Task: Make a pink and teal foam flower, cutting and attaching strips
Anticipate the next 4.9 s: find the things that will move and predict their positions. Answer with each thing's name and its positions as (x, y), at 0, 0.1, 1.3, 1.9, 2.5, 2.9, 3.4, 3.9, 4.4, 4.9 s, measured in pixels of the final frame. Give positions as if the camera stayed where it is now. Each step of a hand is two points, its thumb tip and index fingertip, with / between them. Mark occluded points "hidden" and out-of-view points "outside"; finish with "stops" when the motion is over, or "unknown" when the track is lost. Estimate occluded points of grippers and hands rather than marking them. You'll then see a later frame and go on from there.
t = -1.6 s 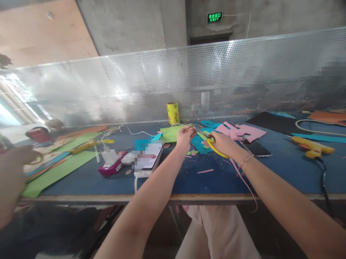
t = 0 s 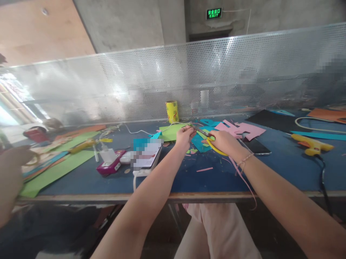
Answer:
yellow and red scissors: (208, 140) (208, 140) (212, 136) (213, 132) (216, 127) (218, 127) (217, 127) (215, 131) (208, 140) (207, 139)
small pink foam piece: (193, 129) (193, 129) (192, 132) (197, 127) (205, 134) (201, 132) (206, 136) (197, 127) (194, 126) (194, 127)
left hand: (195, 129)/(190, 128) (195, 129)/(191, 128) (192, 127)/(192, 127) (200, 129)/(194, 131) (207, 134)/(204, 135) (204, 130)/(203, 133) (211, 139)/(208, 139) (202, 130)/(199, 132) (197, 126)/(195, 128) (197, 127)/(195, 130)
right hand: (204, 141)/(210, 140) (204, 141)/(210, 140) (206, 136)/(212, 139) (204, 132)/(205, 133) (208, 130)/(208, 127) (209, 131)/(210, 126) (209, 131)/(208, 128) (206, 132)/(208, 132) (202, 140)/(205, 139) (202, 141)/(205, 136)

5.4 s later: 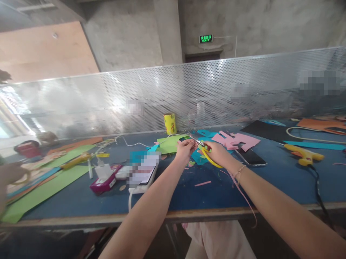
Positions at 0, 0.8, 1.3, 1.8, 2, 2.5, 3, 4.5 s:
yellow and red scissors: (204, 150) (205, 150) (205, 151) (206, 149) (206, 149) (206, 148) (210, 147) (214, 140)
small pink foam piece: (193, 140) (192, 140) (191, 140) (191, 140) (191, 140) (191, 141) (196, 143) (204, 149)
left hand: (196, 140)/(194, 142) (193, 140)/(192, 141) (191, 139)/(190, 141) (191, 140)/(189, 140) (191, 140)/(189, 140) (191, 141)/(187, 140) (198, 143)/(193, 142) (206, 152)/(206, 152)
right hand: (200, 152)/(202, 150) (200, 152)/(202, 149) (200, 153)/(203, 149) (202, 150)/(204, 147) (202, 151)/(204, 147) (203, 150)/(205, 146) (202, 147)/(203, 144) (205, 141)/(206, 140)

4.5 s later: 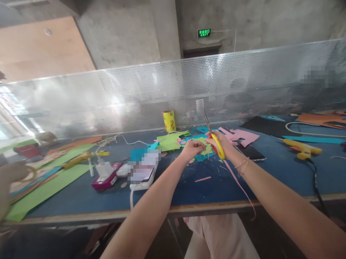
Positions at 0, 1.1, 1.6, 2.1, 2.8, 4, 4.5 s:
yellow and red scissors: (214, 136) (205, 148) stops
small pink foam piece: (204, 145) (187, 134) (188, 135) stops
left hand: (206, 148)/(205, 149) (189, 134)/(187, 134) (190, 135)/(190, 134) stops
right hand: (205, 138)/(205, 136) (199, 149)/(202, 147) stops

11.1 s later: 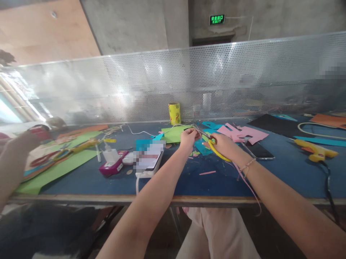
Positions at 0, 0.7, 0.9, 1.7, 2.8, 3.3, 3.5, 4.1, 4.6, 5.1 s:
right hand: (206, 145)/(210, 141) (206, 144)/(209, 139) (207, 144)/(211, 139) (208, 142)/(213, 138) (209, 138)/(214, 137) (209, 138)/(213, 137) (208, 138)/(211, 138) (206, 140)/(211, 143) stops

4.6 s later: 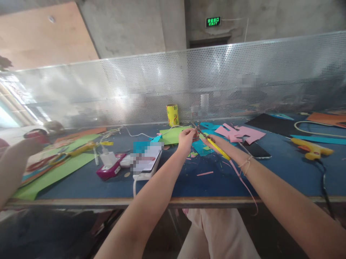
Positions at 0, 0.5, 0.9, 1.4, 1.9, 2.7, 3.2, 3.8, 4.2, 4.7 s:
yellow and red scissors: (210, 142) (210, 141) (210, 141) (211, 141) (211, 142) (209, 142) (209, 142) (210, 142) (221, 142) (221, 143)
left hand: (197, 130)/(197, 132) (197, 133)/(198, 134) (197, 133)/(198, 135) (198, 135)/(199, 135) (197, 132)/(198, 133) (198, 134)/(198, 134) (199, 134)/(197, 134) (196, 132)/(195, 133) (190, 131)/(189, 133) (194, 132)/(193, 133)
right hand: (202, 141)/(206, 145) (203, 141)/(207, 145) (202, 141)/(207, 145) (202, 141)/(206, 145) (203, 142)/(208, 145) (204, 144)/(207, 142) (205, 144)/(207, 142) (204, 145)/(208, 144) (214, 140)/(212, 150) (214, 141)/(218, 151)

